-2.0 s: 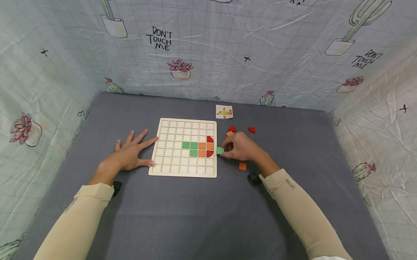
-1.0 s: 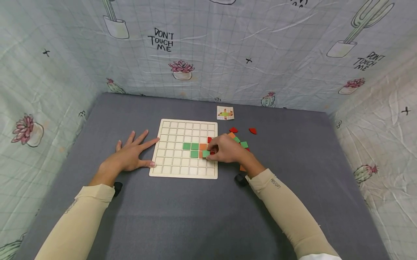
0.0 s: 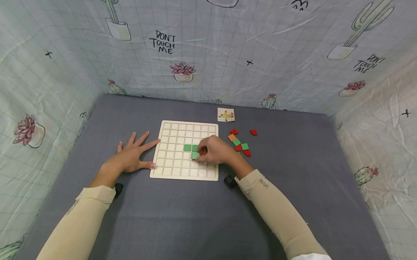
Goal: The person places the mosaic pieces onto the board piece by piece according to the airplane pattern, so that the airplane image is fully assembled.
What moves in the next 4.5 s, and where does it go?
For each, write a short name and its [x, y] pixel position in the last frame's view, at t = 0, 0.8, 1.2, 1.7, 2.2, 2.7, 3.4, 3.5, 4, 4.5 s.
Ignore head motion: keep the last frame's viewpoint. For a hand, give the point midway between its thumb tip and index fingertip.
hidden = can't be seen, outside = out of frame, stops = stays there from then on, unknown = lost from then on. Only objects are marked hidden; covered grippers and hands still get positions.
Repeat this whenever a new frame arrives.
green square tile: [195, 155] [191, 155] [189, 155] stops
right hand: [196, 158] [191, 157] [189, 157] [189, 157] [187, 157] [187, 157] [185, 157] [185, 156] [195, 149] [225, 145]

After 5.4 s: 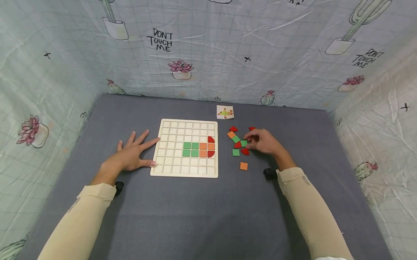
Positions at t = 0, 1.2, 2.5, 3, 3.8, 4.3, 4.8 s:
green square tile: [244, 143] [244, 143] [219, 147] [211, 147] [201, 147] [196, 147] [191, 148]
right hand: [244, 144] [239, 147] [219, 150] [211, 150] [201, 150] [196, 150] [190, 150]

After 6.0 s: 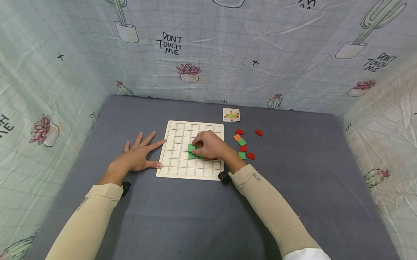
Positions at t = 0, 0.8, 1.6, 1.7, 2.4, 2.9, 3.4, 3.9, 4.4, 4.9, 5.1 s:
right hand: [190, 150] [186, 149] [185, 148] [185, 148] [184, 147] [184, 147] [184, 147] [181, 147] [197, 140] [226, 137] [236, 138]

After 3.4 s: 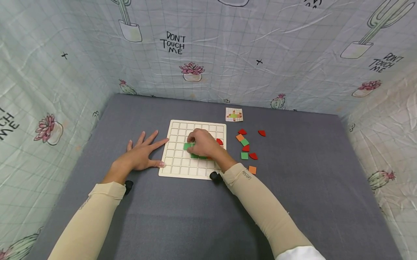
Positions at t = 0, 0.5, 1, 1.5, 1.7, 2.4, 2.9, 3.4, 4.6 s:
green square tile: [245, 142] [245, 142] [245, 142] [245, 142] [245, 142] [245, 142] [244, 143] [244, 143] [229, 144]
right hand: [186, 147] [184, 147] [200, 140] [229, 137] [239, 138] [245, 142] [245, 143] [244, 144] [230, 146]

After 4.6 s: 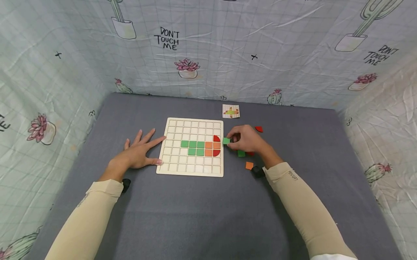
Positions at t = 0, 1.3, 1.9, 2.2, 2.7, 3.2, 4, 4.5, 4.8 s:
green square tile: [226, 141] [208, 146] [200, 147] [197, 148] [192, 150] [188, 150] [185, 151] stops
right hand: [227, 143] [208, 148] [201, 149] [197, 151] [191, 152] [188, 152] [184, 152] stops

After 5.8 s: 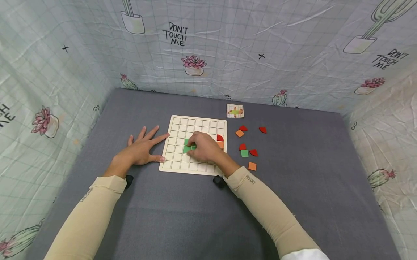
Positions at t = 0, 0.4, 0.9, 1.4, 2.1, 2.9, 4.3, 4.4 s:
green square tile: [244, 154] [244, 154] [244, 154] [244, 154] [245, 153] [242, 152] [220, 150] [218, 150]
right hand: [185, 151] [189, 148] [208, 144] [230, 146] [246, 155] [243, 154] [221, 153] [219, 152]

